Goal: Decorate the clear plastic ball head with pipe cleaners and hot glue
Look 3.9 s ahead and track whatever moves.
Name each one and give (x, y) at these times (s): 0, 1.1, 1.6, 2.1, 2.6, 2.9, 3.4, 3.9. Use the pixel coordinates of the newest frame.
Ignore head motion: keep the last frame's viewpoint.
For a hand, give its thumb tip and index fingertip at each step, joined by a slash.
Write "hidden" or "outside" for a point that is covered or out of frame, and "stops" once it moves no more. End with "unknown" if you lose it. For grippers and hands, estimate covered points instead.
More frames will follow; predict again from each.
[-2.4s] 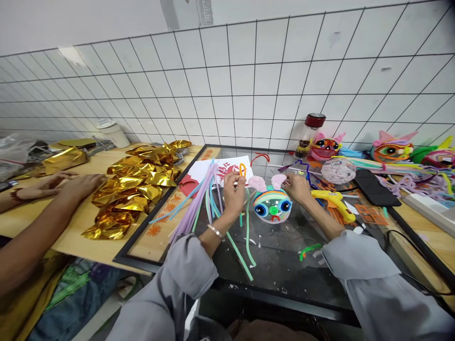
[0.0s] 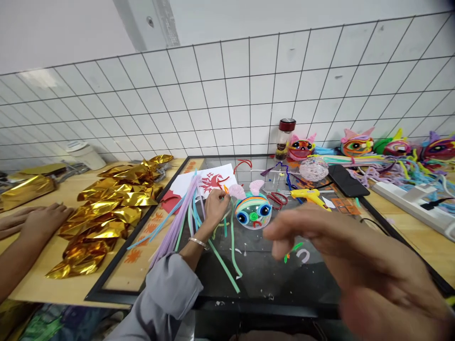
short orange pipe cleaner: (225, 189) (228, 181) (227, 182) (216, 182) (219, 182) (221, 182) (220, 175) (227, 175)
left hand: (226, 195)/(225, 199) (226, 189)/(227, 194) (225, 190)/(226, 195) (214, 189)/(216, 191) (219, 189)/(221, 193) (221, 190)/(222, 193) (218, 185)/(220, 189) (223, 186)/(224, 190)
right hand: (303, 274)/(272, 221) (278, 203)/(274, 201) (281, 207)/(278, 202) (282, 202)/(279, 193) (280, 203)/(277, 193) (280, 203)/(278, 193) (270, 202)/(276, 191) (275, 194)/(280, 186)

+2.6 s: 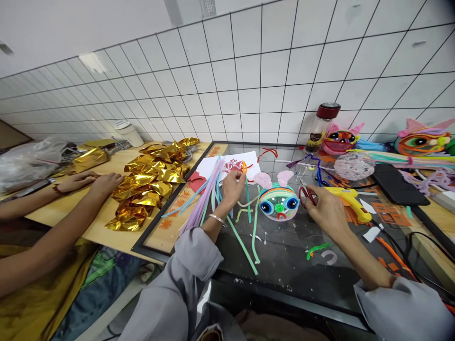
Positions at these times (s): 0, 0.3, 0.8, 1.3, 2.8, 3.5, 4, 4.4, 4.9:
short orange pipe cleaner: (243, 169) (246, 169) (247, 161) (255, 162) (251, 182) (249, 167) (250, 191) stops
red-handled scissors: (306, 193) (308, 193) (311, 192) (318, 193) (306, 196) (311, 192) stops
left hand: (243, 176)/(244, 180) (245, 177)/(245, 180) (243, 171)/(244, 176) (250, 173)/(250, 177) (248, 184)/(248, 187) (242, 173)/(240, 176) (242, 188)/(244, 188) (237, 178)/(238, 180) (245, 193)/(249, 193)
right hand: (307, 198)/(304, 188) (307, 199)/(305, 188) (298, 195)/(304, 185) (306, 188)/(311, 181) (299, 198)/(301, 190) (300, 193)/(305, 185) stops

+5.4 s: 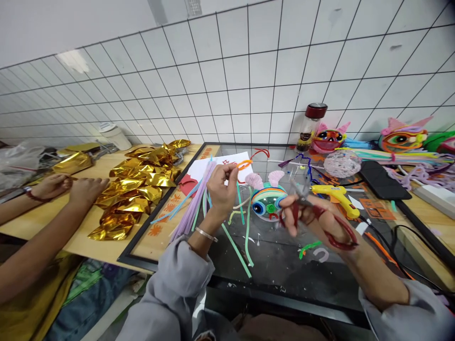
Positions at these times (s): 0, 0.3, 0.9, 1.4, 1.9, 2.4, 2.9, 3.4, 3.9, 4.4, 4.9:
short orange pipe cleaner: (244, 165) (268, 180) (283, 191) (281, 192) (282, 192) (261, 174) (286, 193) (264, 173) (259, 177) (272, 185) (284, 194)
red-handled scissors: (313, 218) (300, 218) (310, 211) (310, 216) (310, 217) (330, 200) (304, 214) (320, 204) (312, 205) (304, 213) (306, 222)
left hand: (235, 170)/(236, 169) (257, 184)/(258, 186) (273, 201)/(278, 202) (265, 196)/(274, 206) (271, 195)/(271, 211) (249, 182)/(255, 194) (276, 202)/(279, 212) (256, 185)/(259, 192) (251, 188)/(255, 195) (263, 195)/(264, 203) (272, 201)/(274, 212)
right hand: (320, 214)/(282, 203) (308, 209)/(272, 214) (314, 202)/(286, 209) (308, 213)/(289, 219) (297, 214)/(293, 220) (311, 198)/(308, 193) (289, 214)/(291, 202) (308, 197)/(311, 184) (312, 208)/(308, 202) (307, 215)/(308, 216) (298, 197)/(291, 191)

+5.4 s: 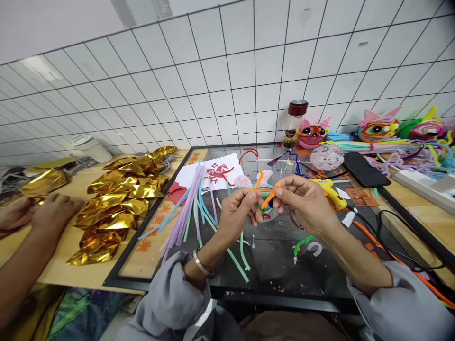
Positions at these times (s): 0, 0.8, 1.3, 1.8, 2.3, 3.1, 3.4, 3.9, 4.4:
left hand: (257, 194)/(260, 200) (261, 200)/(258, 215) (260, 200)/(260, 208) (259, 202)/(261, 207) (258, 199)/(256, 212) (254, 196)/(253, 209) (251, 195)/(252, 193) (258, 199)/(261, 200) (259, 201)/(262, 202)
right hand: (272, 190)/(277, 192) (271, 191)/(269, 186) (273, 189)/(274, 187) (273, 194)/(272, 187) (280, 192)/(282, 198) (278, 193)/(278, 196) (276, 191)/(276, 193) (271, 197)/(269, 191) (272, 199)/(266, 195)

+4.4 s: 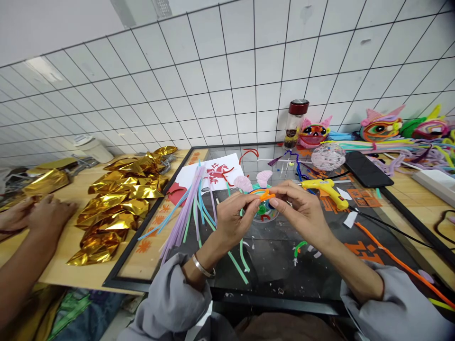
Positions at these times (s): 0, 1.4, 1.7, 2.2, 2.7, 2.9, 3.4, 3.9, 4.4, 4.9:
right hand: (271, 200)/(265, 196) (268, 191)/(268, 195) (265, 192)/(263, 195) (270, 190)/(271, 195) (280, 187)/(272, 184) (274, 193)/(269, 191) (272, 196)/(271, 203) (274, 198)/(274, 207) (270, 202)/(266, 207) (274, 199)/(274, 206)

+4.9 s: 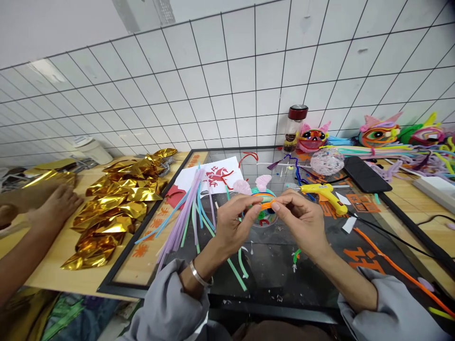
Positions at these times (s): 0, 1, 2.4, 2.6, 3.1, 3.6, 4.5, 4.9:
short orange pipe cleaner: (266, 206) (267, 209) (257, 195) (247, 190) (241, 206) (244, 208) (244, 207) (233, 200)
left hand: (259, 207)/(263, 203) (265, 211)/(263, 223) (249, 198)/(253, 199) (244, 194)/(244, 194) (255, 204)/(253, 199) (253, 204)/(253, 208) (253, 206)/(254, 208) (244, 198)/(244, 201)
right hand: (273, 204)/(272, 210) (273, 206)/(268, 210) (274, 202)/(274, 206) (273, 201)/(273, 203) (273, 202)/(271, 200) (273, 202)/(270, 197) (273, 207)/(262, 204) (271, 207)/(262, 204)

